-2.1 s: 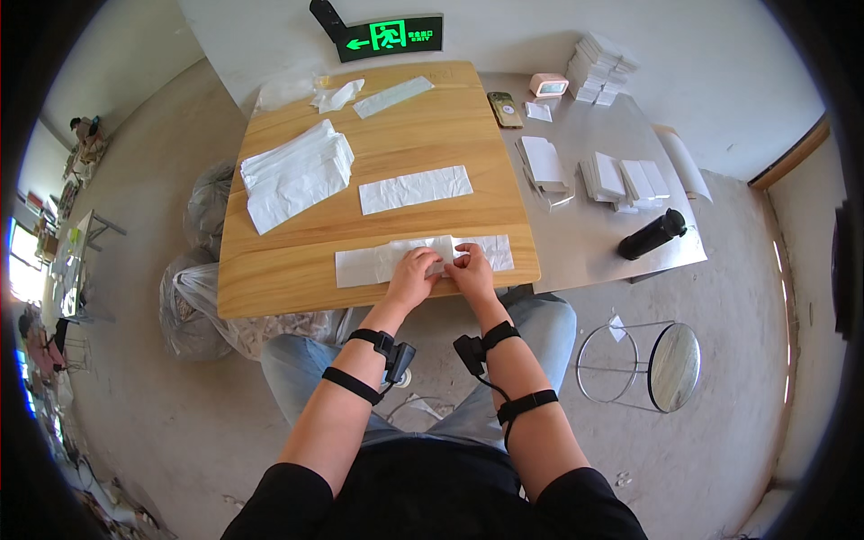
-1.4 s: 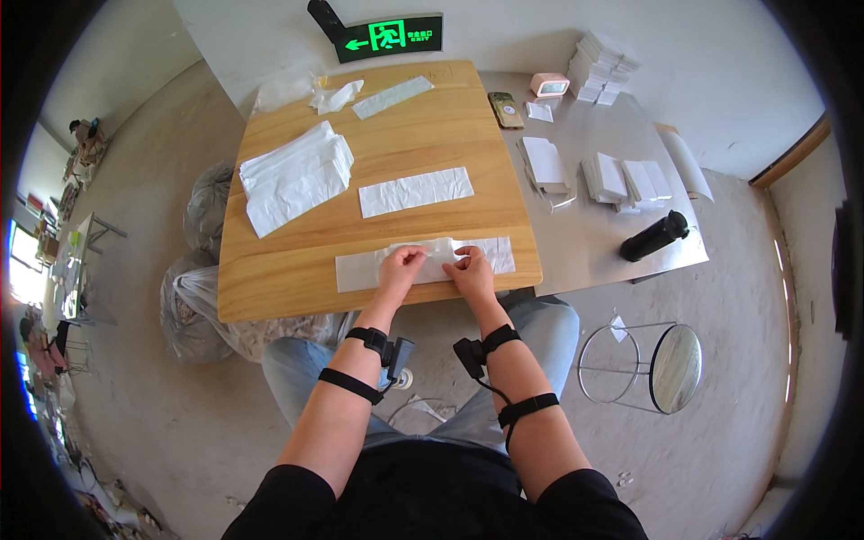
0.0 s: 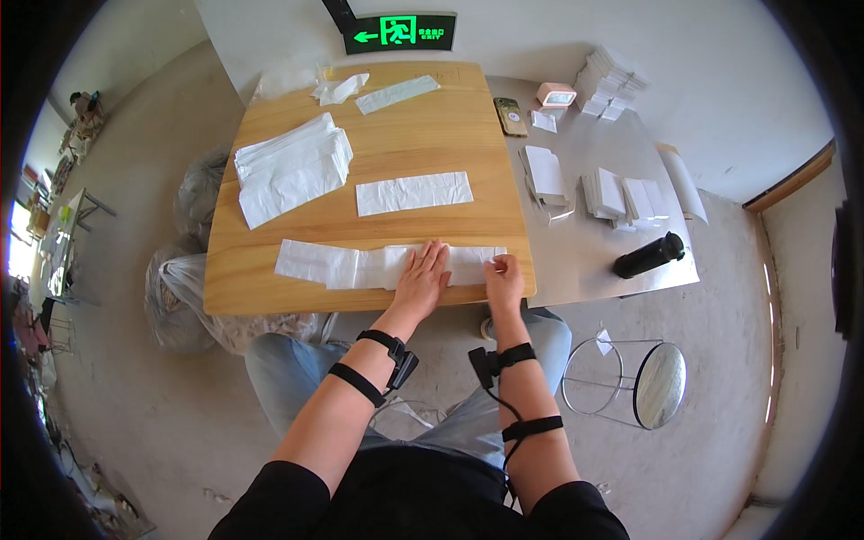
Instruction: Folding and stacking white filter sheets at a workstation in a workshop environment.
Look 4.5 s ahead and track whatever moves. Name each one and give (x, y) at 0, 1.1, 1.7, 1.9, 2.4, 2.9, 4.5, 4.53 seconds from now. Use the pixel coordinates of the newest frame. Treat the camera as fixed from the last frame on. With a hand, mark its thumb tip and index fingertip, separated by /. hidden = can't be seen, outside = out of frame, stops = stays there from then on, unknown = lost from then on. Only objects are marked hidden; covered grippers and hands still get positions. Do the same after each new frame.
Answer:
long folded white filter sheet: (391, 266) (379, 266) (376, 266) (377, 268) (373, 266) (374, 263) (431, 267) (431, 265)
left hand: (446, 273)/(444, 248) (394, 248)/(393, 244) (396, 254)/(387, 236) (393, 255)/(383, 235) (413, 273)/(400, 244) (287, 265)/(272, 263) (372, 286)/(382, 266) (372, 286)/(383, 266)
right hand: (483, 263)/(494, 260) (403, 282)/(407, 263) (429, 273)/(441, 243) (428, 274)/(441, 244) (427, 274)/(446, 241) (479, 240)/(471, 235) (486, 257)/(498, 244) (487, 256)/(500, 243)

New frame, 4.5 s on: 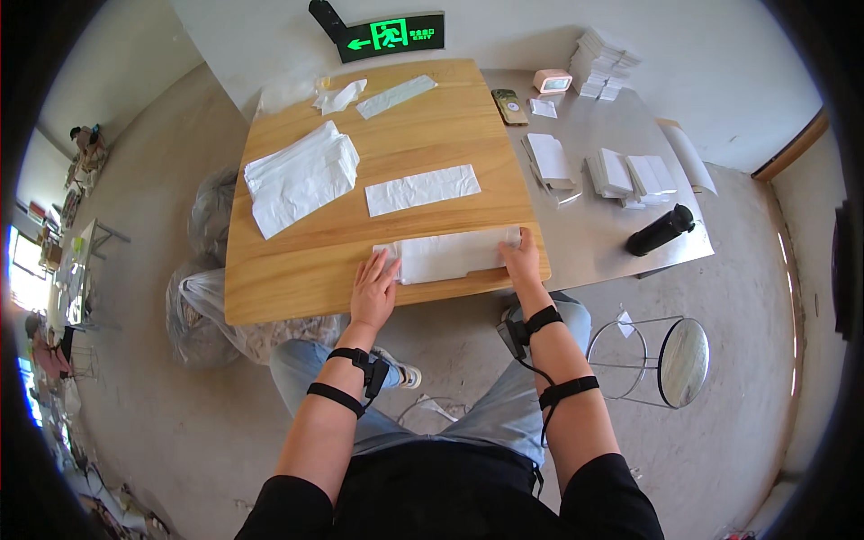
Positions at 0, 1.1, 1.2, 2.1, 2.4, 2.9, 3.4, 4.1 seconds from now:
left hand: (391, 280)/(399, 260) (395, 280)/(406, 264) (396, 281)/(407, 266) (369, 263)/(367, 251) (435, 262)/(437, 243) (451, 271)/(457, 253) (424, 262)/(420, 236) (419, 266)/(407, 240)
right hand: (501, 243)/(513, 229) (461, 263)/(473, 232) (461, 265)/(473, 233) (445, 267)/(455, 235) (487, 243)/(500, 221) (496, 250)/(505, 232) (439, 261)/(444, 232) (440, 264)/(446, 234)

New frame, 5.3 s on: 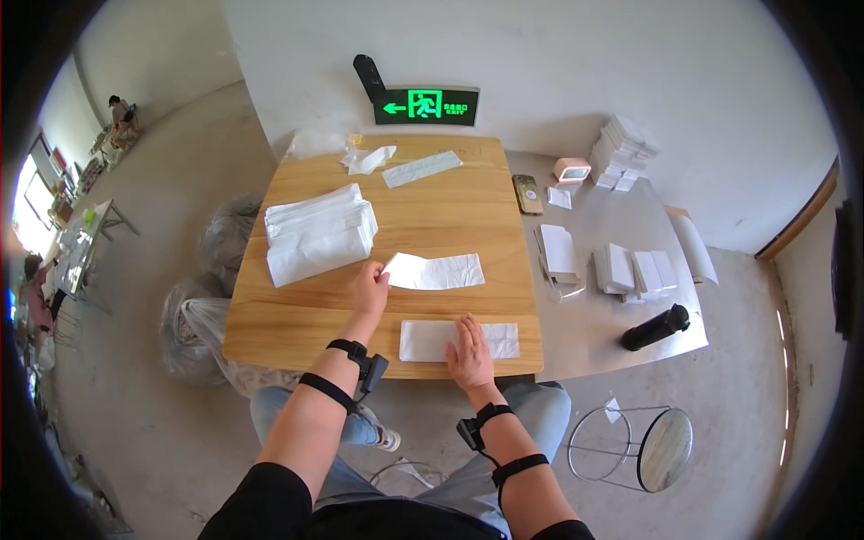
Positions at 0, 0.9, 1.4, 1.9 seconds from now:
white filter sheet strip: (433, 273) (415, 280) (406, 301) (401, 334)
left hand: (385, 272)/(380, 271) (384, 272)/(375, 274) (358, 297)/(357, 293) (346, 332)/(341, 322)
right hand: (448, 341)/(458, 320) (425, 334)/(425, 327) (459, 303)/(454, 303) (452, 333)/(469, 319)

